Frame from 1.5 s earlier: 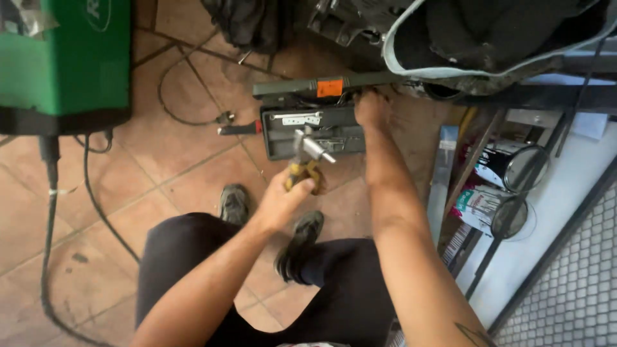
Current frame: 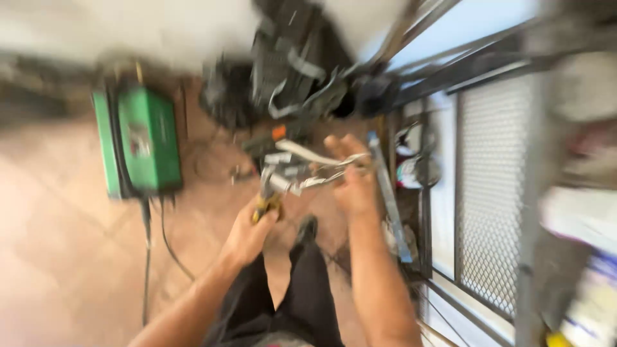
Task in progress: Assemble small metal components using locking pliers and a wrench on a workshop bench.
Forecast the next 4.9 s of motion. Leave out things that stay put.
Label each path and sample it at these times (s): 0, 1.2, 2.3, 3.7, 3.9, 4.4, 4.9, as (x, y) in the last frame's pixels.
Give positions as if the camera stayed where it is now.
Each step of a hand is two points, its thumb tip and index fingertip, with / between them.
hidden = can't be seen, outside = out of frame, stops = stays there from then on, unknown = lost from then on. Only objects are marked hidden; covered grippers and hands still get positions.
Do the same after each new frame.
yellow-handled pliers: (266, 198) outside outside outside outside outside outside
silver locking pliers: (313, 166) outside outside outside outside outside outside
metal cylinder with pin: (283, 183) outside outside outside outside outside outside
left hand: (278, 211)/(278, 208) outside outside outside outside outside outside
right hand: (332, 165)/(341, 156) outside outside outside outside outside outside

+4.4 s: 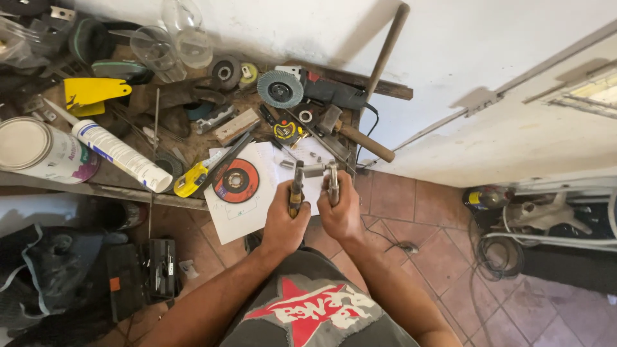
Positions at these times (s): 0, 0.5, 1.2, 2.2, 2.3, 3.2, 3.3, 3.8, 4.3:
yellow-handled pliers: (296, 189) (299, 199) (288, 203) (286, 167) (293, 167) (176, 330) (168, 331) (199, 270) (185, 273)
silver locking pliers: (333, 184) (346, 170) (333, 182) (328, 160) (327, 158) (182, 319) (179, 318) (201, 261) (190, 266)
metal cylinder with pin: (314, 171) (321, 173) (307, 177) hidden hidden hidden hidden (223, 206) (223, 206)
left hand: (304, 203)/(299, 184) (307, 222)/(312, 216) (293, 223)/(303, 225) (303, 177)/(297, 168) (315, 180)/(306, 172) (191, 316)/(197, 314) (184, 318)/(192, 317) (208, 263)/(206, 262) (195, 265)/(199, 263)
right hand: (324, 193)/(325, 183) (341, 171)/(346, 160) (323, 187)/(335, 177) (329, 194)/(325, 188) (329, 192)/(325, 188) outside/(200, 323) (204, 332)/(204, 312) (238, 232)/(240, 228) (251, 199)/(245, 188)

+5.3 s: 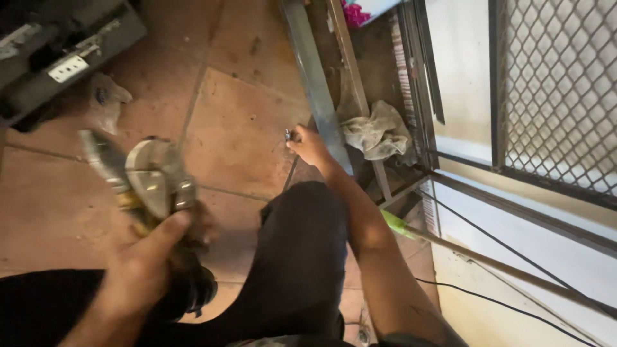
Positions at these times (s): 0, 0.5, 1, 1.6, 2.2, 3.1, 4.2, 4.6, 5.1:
yellow-handled pliers: (125, 198) (145, 208) hidden hidden hidden hidden hidden hidden hidden
silver locking pliers: (164, 188) (187, 190) outside hidden hidden hidden hidden hidden hidden
metal cylinder with pin: (289, 136) (226, 200) hidden hidden hidden hidden hidden hidden hidden
left hand: (185, 214)/(194, 206) (206, 215)/(196, 202) outside unknown
right hand: (289, 142)/(293, 136) (234, 205)/(230, 195) unknown

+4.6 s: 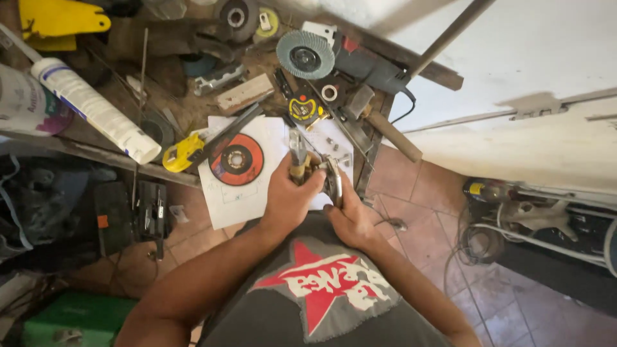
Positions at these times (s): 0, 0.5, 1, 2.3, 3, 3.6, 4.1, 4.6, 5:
yellow-handled pliers: (299, 160) (293, 160) (291, 164) (251, 156) stops
silver locking pliers: (332, 181) (331, 181) (335, 181) (296, 156) (295, 165) (289, 170) (292, 166) (295, 162) (315, 155)
metal cylinder with pin: (319, 166) (318, 166) (321, 170) hidden (284, 130) (284, 130) (284, 130) hidden hidden
left hand: (320, 174)/(315, 161) (317, 174)/(313, 165) (315, 176)/(310, 166) (291, 148)/(296, 144) (301, 171)/(303, 172) (293, 175)/(301, 170) (293, 174)/(302, 171) (298, 170)/(305, 169) (311, 160)/(309, 164)
right hand: (327, 208)/(330, 163) (326, 207)/(327, 174) (331, 203)/(326, 191) (329, 206)/(320, 212) (327, 214)/(322, 218) (326, 220)/(321, 217) (333, 213)/(324, 224) (322, 218)/(333, 211) (323, 222)/(330, 202)

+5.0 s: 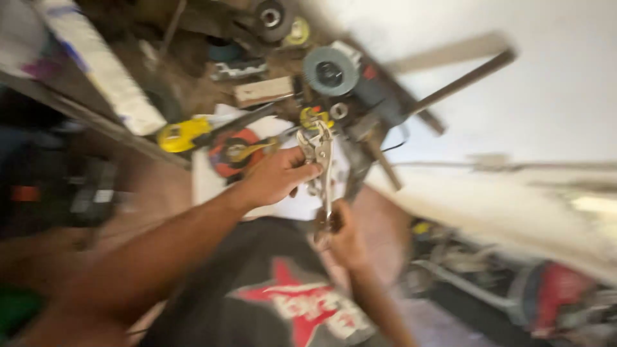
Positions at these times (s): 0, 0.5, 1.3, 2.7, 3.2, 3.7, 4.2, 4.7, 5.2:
silver locking pliers: (321, 166) (377, 190) (349, 203) (332, 203) (309, 197) (310, 190) (311, 189) (309, 189) (345, 214)
left hand: (318, 170)/(314, 174) (378, 209)/(369, 191) (301, 166)/(298, 161) (326, 189)/(327, 179) (309, 179)/(306, 181) (311, 191)/(297, 211) (316, 195)/(306, 214) (313, 197)/(301, 225) (317, 200)/(315, 193)
right hand: (318, 231)/(324, 214) (341, 210)/(338, 202) (323, 226)/(321, 206) (325, 214)/(326, 200) (319, 241)/(321, 223) (339, 233)/(339, 217) (369, 221)/(345, 233) (351, 222)/(345, 229) (334, 229)/(326, 223)

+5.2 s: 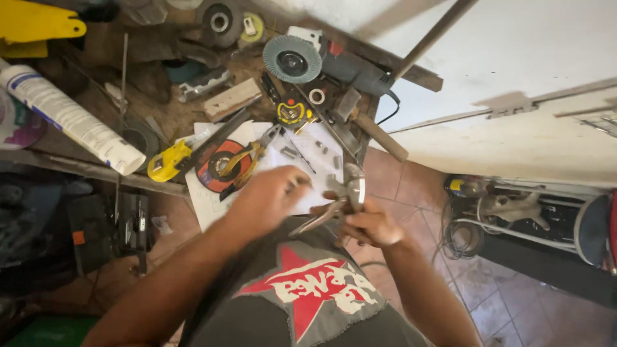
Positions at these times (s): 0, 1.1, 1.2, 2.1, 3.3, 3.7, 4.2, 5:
silver locking pliers: (347, 198) (336, 203) (336, 203) (332, 204) (334, 204) (334, 204) (333, 205) (355, 198)
metal cylinder with pin: hidden (315, 187) (316, 187) (318, 195) (320, 198) (320, 197) (320, 197) (349, 176)
left hand: (310, 193)/(309, 185) (313, 196)/(315, 193) (314, 196)/(316, 193) (316, 202)/(320, 194) (317, 206)/(320, 200) (317, 205)/(321, 198) (315, 205)/(319, 199) (283, 172)/(280, 161)
right hand: (339, 216)/(330, 211) (327, 219)/(321, 210) (330, 218)/(326, 205) (329, 214)/(326, 200) (332, 208)/(325, 189) (329, 205)/(324, 191) (326, 210)/(324, 195) (338, 212)/(336, 203)

